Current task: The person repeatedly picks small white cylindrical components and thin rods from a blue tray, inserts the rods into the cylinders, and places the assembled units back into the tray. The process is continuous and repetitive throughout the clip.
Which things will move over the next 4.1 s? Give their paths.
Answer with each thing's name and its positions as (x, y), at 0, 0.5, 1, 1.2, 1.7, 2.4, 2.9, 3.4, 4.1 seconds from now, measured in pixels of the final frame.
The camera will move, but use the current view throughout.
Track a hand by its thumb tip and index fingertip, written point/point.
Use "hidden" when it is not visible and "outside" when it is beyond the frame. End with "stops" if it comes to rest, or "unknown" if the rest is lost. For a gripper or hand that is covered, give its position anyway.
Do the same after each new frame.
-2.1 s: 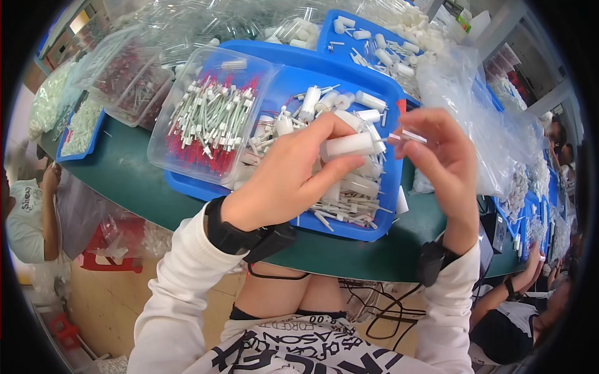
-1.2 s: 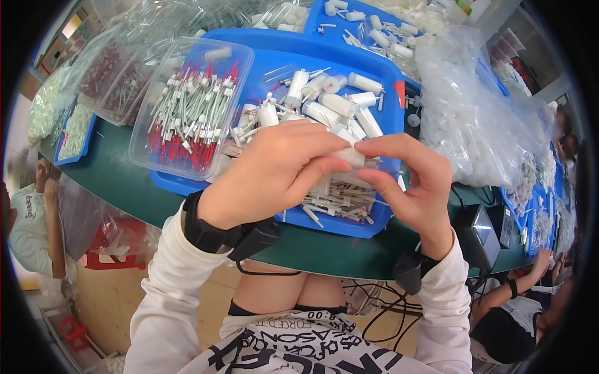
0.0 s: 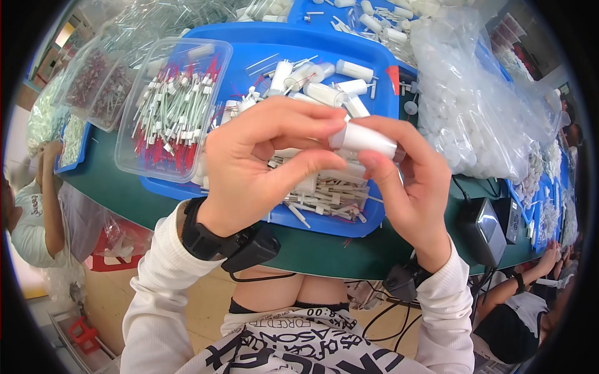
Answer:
white cylinder with cap and red wires: (365, 139) (358, 146) (360, 164) (362, 159) (364, 167) (366, 160) (365, 177) (374, 150) (366, 148)
clear plastic tube: (376, 143) (367, 149) (367, 165) (368, 161) (369, 170) (372, 161) (369, 178) (380, 150) (373, 151)
left hand: (325, 154)/(335, 123) (321, 156)/(326, 128) (318, 166)/(330, 145) (319, 170)/(329, 139) (317, 169)/(328, 154) (320, 171)/(331, 139) (318, 176)/(335, 158) (325, 168)/(340, 130) (337, 159)/(334, 80)
right hand: (361, 154)/(363, 127) (351, 161)/(357, 131) (353, 177)/(359, 140) (355, 180)/(366, 133) (352, 179)/(365, 143) (355, 175)/(361, 136) (357, 180)/(358, 148) (376, 157)/(376, 120) (361, 162)/(359, 122)

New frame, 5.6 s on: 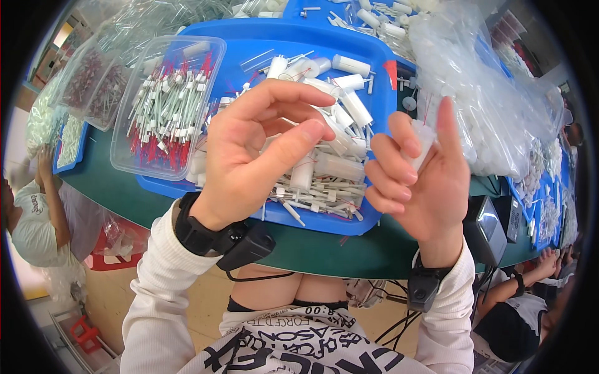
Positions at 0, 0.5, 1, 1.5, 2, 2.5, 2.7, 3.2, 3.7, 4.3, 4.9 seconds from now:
white cylinder with cap and red wires: (419, 143) (433, 155) (414, 145) (401, 151) (373, 164) (372, 156) (366, 159) (355, 132) (347, 137) (292, 88) hidden
clear plastic tube: (418, 148) (431, 161) (413, 151) (398, 156) (379, 167) (378, 157) (371, 159) (360, 133) (354, 138) (296, 86) hidden
white plastic cylinder: hidden hidden hidden hidden hidden hidden hidden (396, 186) (396, 186) (395, 181) (305, 110)
right hand: (447, 98)/(418, 149) (441, 121)/(438, 163) (447, 115)/(391, 126) (426, 120)/(397, 154) (340, 182)/(369, 145) (359, 178)/(366, 131) (353, 179)/(361, 134) (404, 151)/(408, 131) (391, 144)/(385, 124) (404, 187)/(417, 184) (423, 104)/(420, 83)

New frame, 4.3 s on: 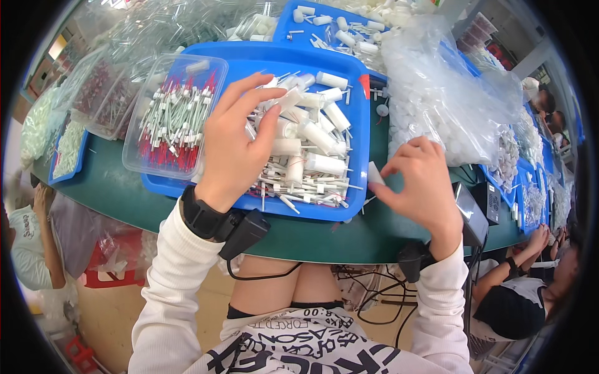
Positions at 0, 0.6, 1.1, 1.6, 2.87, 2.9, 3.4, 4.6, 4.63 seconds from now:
white plastic cylinder: (374, 176) (298, 116) (296, 113) (304, 121) (325, 133) (326, 132) (320, 134) (295, 111) (295, 110)
translucent cap with rod and red wires: hidden hidden (395, 94) (386, 118) (348, 119) (349, 118) (337, 122) (267, 110) (267, 109)
left hand: (271, 109)/(279, 96) (304, 134)/(304, 106) (276, 108)/(299, 107) (289, 113)/(307, 113) (318, 144)/(330, 121) (319, 144)/(330, 122) (317, 145)/(329, 112) (291, 119)/(296, 95) (290, 118)/(296, 95)
right hand: (383, 180)/(394, 177) (393, 108)/(389, 91) (401, 100)/(398, 89) (386, 130)/(386, 100) (353, 128)/(358, 123) (354, 127)/(358, 121) (332, 138)/(344, 127) (370, 127)/(358, 98) (366, 130)/(355, 100)

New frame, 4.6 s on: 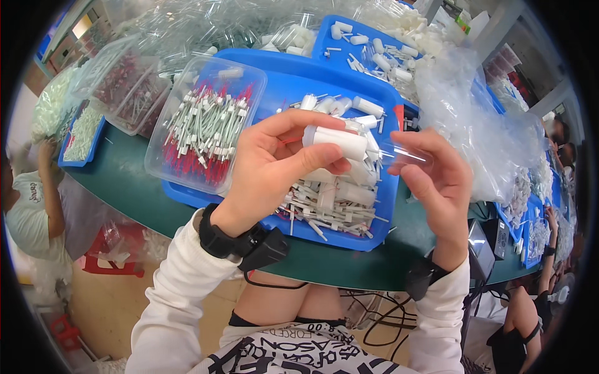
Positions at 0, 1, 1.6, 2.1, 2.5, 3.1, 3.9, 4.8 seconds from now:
white plastic cylinder: (340, 143) (358, 152) (373, 178) (378, 177) (377, 178) (376, 183) (377, 180) (423, 182)
translucent cap with rod and red wires: (310, 137) (334, 144) (351, 172) (355, 173) (355, 168) (353, 179) (353, 174) (431, 167)
clear plastic tube: (407, 155) (396, 166) (379, 181) (381, 177) (381, 180) (380, 184) (383, 183) (421, 185)
left hand: (334, 151)/(339, 125) (330, 153)/(337, 129) (339, 183)/(348, 162) (336, 182)/(351, 166) (342, 178)/(352, 150) (335, 185)/(351, 163) (341, 184)/(352, 162) (341, 166)/(340, 120)
right hand: (402, 170)/(397, 139) (380, 174)/(385, 145) (365, 190)/(366, 160) (369, 186)/(374, 159) (369, 187)/(376, 159) (362, 194)/(372, 167) (364, 191)/(376, 167) (447, 148)/(422, 191)

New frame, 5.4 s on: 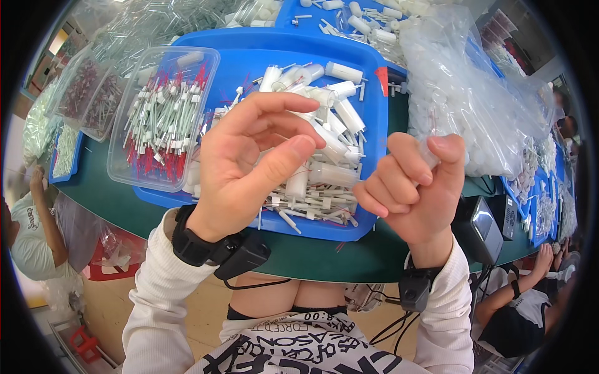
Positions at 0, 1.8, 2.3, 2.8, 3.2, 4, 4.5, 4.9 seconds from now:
white plastic cylinder: (428, 154) (424, 171) (401, 158) (373, 144) (377, 156) (364, 122) (347, 148) (328, 136)
translucent cap with rod and red wires: (431, 142) hidden hidden (357, 128) (352, 143) (332, 113) (325, 143) (318, 120)
clear plastic tube: (427, 157) (423, 172) (402, 161) (377, 148) (380, 159) (367, 123) (350, 149) (329, 139)
right hand: (441, 125)/(428, 178) (438, 136)/(434, 170) (436, 128)/(432, 162) (355, 160)/(362, 110) (352, 162)/(378, 126) (395, 138)/(390, 101) (345, 164)/(354, 137) (344, 153)/(323, 111)

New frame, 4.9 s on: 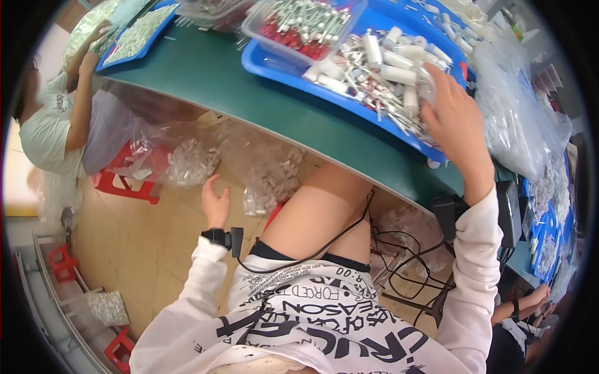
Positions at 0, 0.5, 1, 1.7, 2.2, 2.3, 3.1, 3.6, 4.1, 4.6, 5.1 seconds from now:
white plastic cylinder: (428, 86) (454, 81) (439, 74) hidden hidden hidden hidden hidden hidden hidden hidden
translucent cap with rod and red wires: (424, 72) (447, 63) hidden hidden hidden hidden hidden hidden hidden hidden hidden
clear plastic tube: (428, 88) (455, 83) (440, 75) hidden hidden hidden hidden hidden hidden hidden hidden
bunch of caps with white rods: hidden hidden hidden hidden hidden hidden (539, 193) (555, 199) (566, 197) (574, 207) (517, 157)
left hand: (226, 187)/(219, 178) (291, 202)/(291, 199) (299, 220)/(300, 207) (460, 120)/(464, 116) (440, 63)/(434, 78) (443, 67)/(436, 79) (398, 1)/(409, 21) (402, 9)/(412, 29) (407, 14)/(413, 33) (405, 8)/(415, 30) (414, 13)/(424, 35)
right hand: (435, 102)/(429, 67) (449, 89)/(452, 64) (432, 75)/(445, 46) (565, 173)/(558, 167) (536, 178)/(546, 161) (539, 188)/(553, 174) (543, 195)/(548, 190) (554, 193)/(558, 192) (566, 189)/(570, 189) unknown

